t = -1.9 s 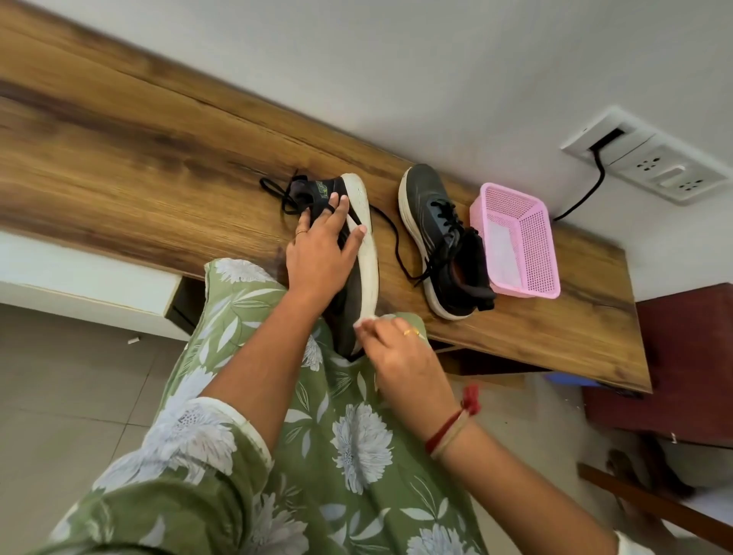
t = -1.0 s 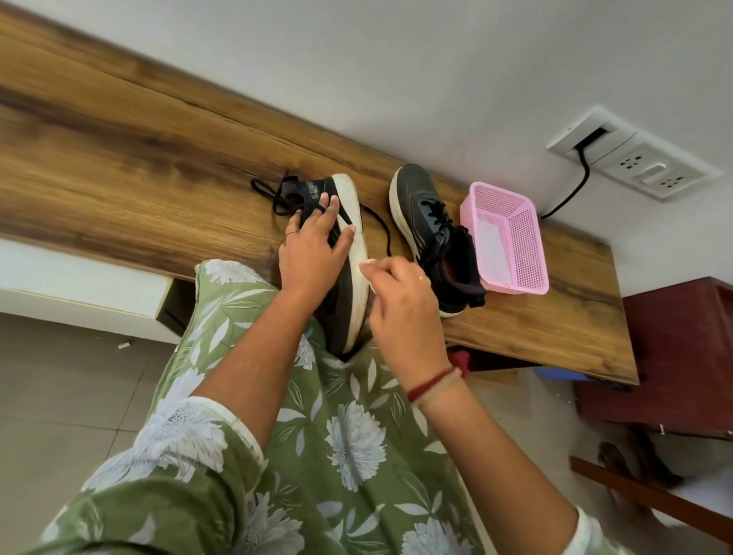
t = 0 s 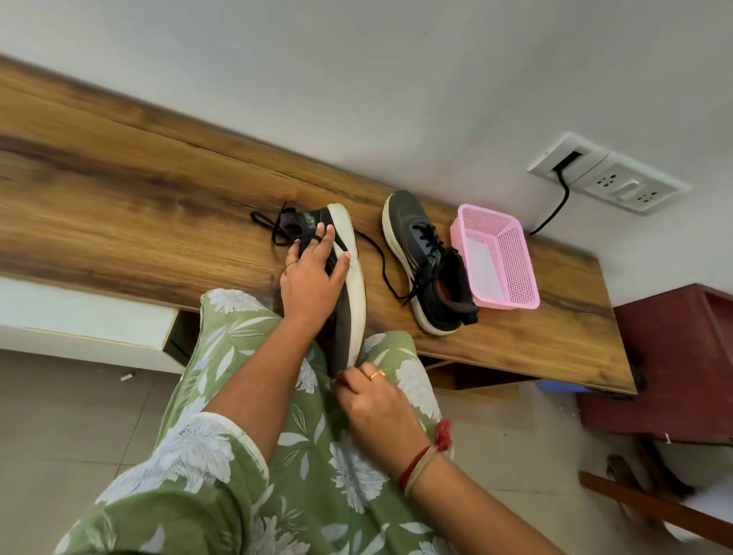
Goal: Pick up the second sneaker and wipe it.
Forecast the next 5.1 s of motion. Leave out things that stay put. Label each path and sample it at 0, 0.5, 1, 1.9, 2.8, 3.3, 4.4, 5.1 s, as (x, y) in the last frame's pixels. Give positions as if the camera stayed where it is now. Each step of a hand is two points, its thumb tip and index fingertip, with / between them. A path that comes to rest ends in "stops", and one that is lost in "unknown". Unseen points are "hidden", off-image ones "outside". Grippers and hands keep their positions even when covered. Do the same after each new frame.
grey and black sneaker: (336, 286) (334, 285) (334, 284) (393, 214) (356, 374) (356, 366) stops
white wet wipe: (355, 293) (351, 294) (350, 369) (535, 385) (403, 378) (402, 425) (379, 463) (351, 452)
left hand: (345, 251)/(329, 224) (333, 250)/(329, 222) (334, 248)/(310, 222) (368, 233)/(392, 208) (374, 405)/(356, 383) (372, 384)/(345, 379) (372, 384)/(344, 383) (370, 384)/(346, 371)
right hand: (344, 397)/(338, 392) (359, 298)/(351, 300) (354, 368)/(341, 368) (523, 371)/(535, 360) (391, 383)/(384, 367) (402, 424)/(394, 404) (380, 465)/(364, 448) (354, 470)/(349, 473)

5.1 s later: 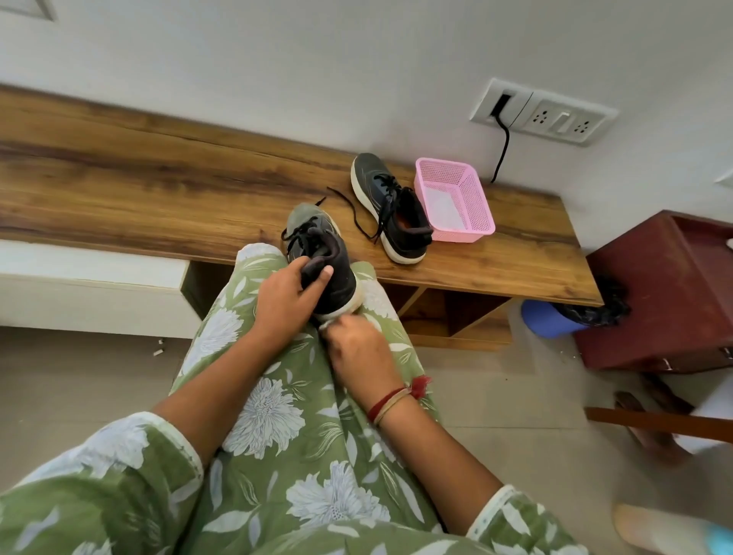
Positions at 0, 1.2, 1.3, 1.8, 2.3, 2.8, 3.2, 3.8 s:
grey and black sneaker: (324, 261) (323, 258) (326, 253) (327, 266) (332, 256) (332, 245) stops
white wet wipe: (325, 326) (321, 320) (337, 312) (366, 296) (395, 197) (361, 180) (351, 183) (360, 241)
left hand: (329, 264)/(317, 271) (320, 271)/(324, 262) (316, 269)/(318, 251) (307, 287)/(309, 259) (332, 254)/(312, 265) (331, 242)/(317, 263) (329, 239)/(321, 260) (331, 240)/(316, 267)
right hand: (330, 339)/(326, 341) (332, 330)/(318, 322) (340, 316)/(331, 305) (363, 292)/(360, 283) (397, 196)/(392, 183) (366, 177)/(355, 174) (359, 179)/(350, 178) (361, 240)/(349, 234)

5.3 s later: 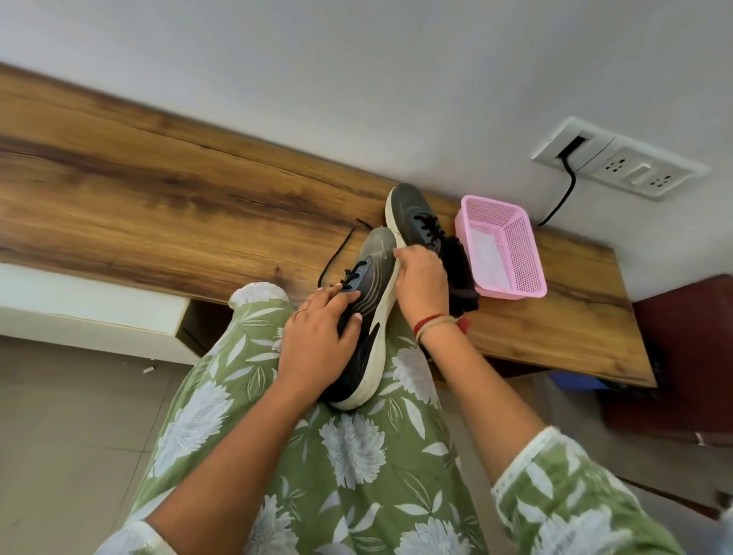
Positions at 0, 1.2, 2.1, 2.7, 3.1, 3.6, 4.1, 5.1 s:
white wet wipe: (396, 253) (401, 247) (380, 390) (377, 403) (350, 415) (402, 257) (389, 329) (352, 425)
right hand: (409, 259)/(397, 247) (407, 245)/(396, 236) (388, 395)/(368, 392) (383, 407)/(367, 394) (361, 423)/(342, 420) (403, 258)/(389, 254) (390, 325)/(375, 317) (353, 426)/(347, 426)

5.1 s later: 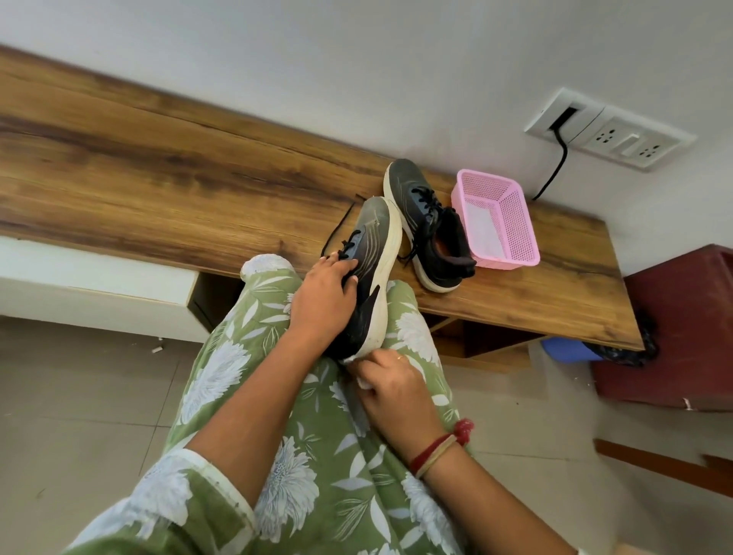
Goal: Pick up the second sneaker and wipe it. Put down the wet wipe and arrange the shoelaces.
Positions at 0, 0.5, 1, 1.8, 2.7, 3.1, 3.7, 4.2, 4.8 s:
grey and black sneaker: (366, 277) (369, 279) (359, 284) (345, 232) (326, 208) (325, 206) (327, 205) (335, 199) (325, 199)
grey and black sneaker: (428, 225) (428, 225) (428, 225) (428, 225) (428, 225) (417, 211) (393, 205) stops
white wet wipe: (359, 378) (405, 287) (407, 328) (423, 308) (482, 267) (430, 235) (488, 264) (506, 282) (513, 274)
black shoelace: hidden hidden hidden (392, 212) (392, 212) (392, 212) (392, 212) (392, 212) (389, 185)
left hand: (352, 272)/(353, 252) (354, 274)/(353, 254) (313, 290)/(348, 257) (326, 220)/(339, 187) (320, 198)/(325, 172) (319, 202)/(325, 174) (331, 204)/(315, 171) (352, 201)/(343, 182) (391, 200)/(378, 184)
right hand: (360, 379)/(354, 379) (403, 285)/(390, 279) (395, 322)/(397, 312) (430, 299)/(419, 287) (483, 260)/(477, 252) (425, 233)/(421, 229) (491, 248)/(480, 263) (509, 272)/(504, 280) (537, 255)/(540, 259)

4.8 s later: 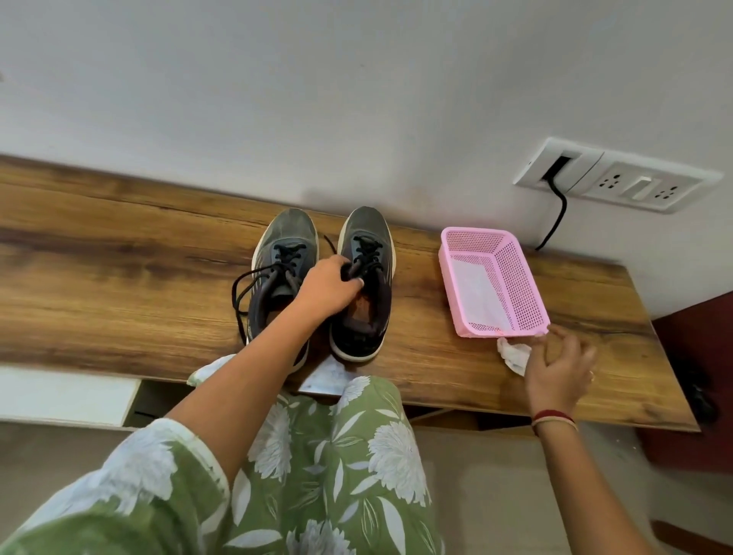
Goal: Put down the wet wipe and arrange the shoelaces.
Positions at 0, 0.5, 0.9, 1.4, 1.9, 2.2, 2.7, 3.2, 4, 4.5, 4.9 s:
grey and black sneaker: (364, 285) (351, 302) (349, 302) (351, 310) stops
black shoelace: (350, 269) (347, 288) (346, 285) (377, 290) (409, 244) (451, 258) (438, 203) (392, 176) (378, 182) (377, 197) (421, 153)
left hand: (359, 280)/(347, 260) (344, 303)/(334, 289) (330, 291)/(329, 280) (344, 299)/(328, 292) (347, 257)/(320, 273) (393, 252)/(373, 274) (449, 179)/(440, 205) (430, 128)/(422, 161) (417, 128)/(399, 159) (352, 241)/(363, 218) (410, 205)/(404, 205)
right hand: (542, 333)/(547, 333) (350, 312)/(372, 272) (376, 305)/(356, 274) (382, 289)/(381, 284) (434, 232)/(421, 237) (472, 179)/(447, 214) (495, 68)/(469, 80) (338, 309)/(322, 275) (336, 260)/(343, 265) (360, 199)/(360, 213) (386, 149)/(375, 177)

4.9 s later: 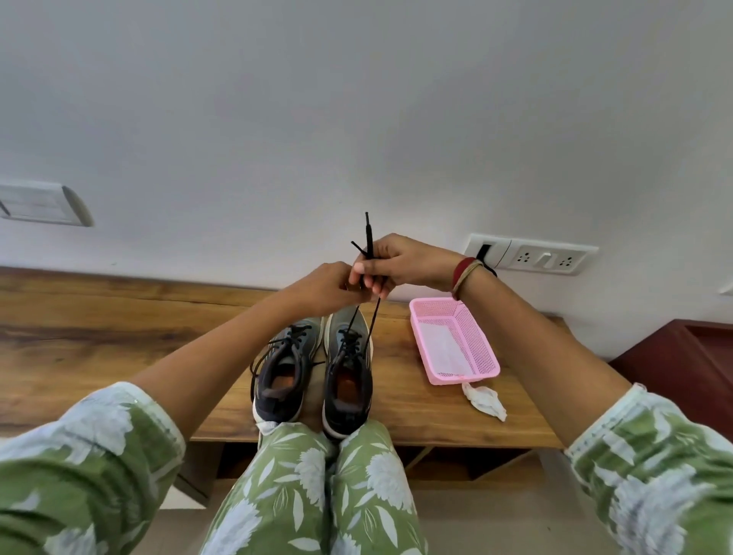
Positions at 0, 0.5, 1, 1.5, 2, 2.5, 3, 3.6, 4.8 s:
black shoelace: (370, 275) (368, 278) (373, 270) (385, 279) (369, 277) (348, 272) (356, 283) (350, 267) (348, 267)
left hand: (374, 293)/(369, 295) (363, 297)/(355, 306) (366, 259)/(365, 284) (378, 282)/(372, 288) (376, 254)/(375, 256) (358, 242)/(355, 242) (321, 263)/(306, 257) (349, 269)/(356, 261) (343, 252)/(360, 248)
right hand: (356, 266)/(351, 281) (359, 249)/(349, 253) (369, 230)/(354, 246) (390, 234)/(366, 224) (379, 227)/(368, 221) (366, 258)/(362, 239) (372, 250)/(367, 241) (347, 238)/(351, 238) (350, 260)/(347, 256)

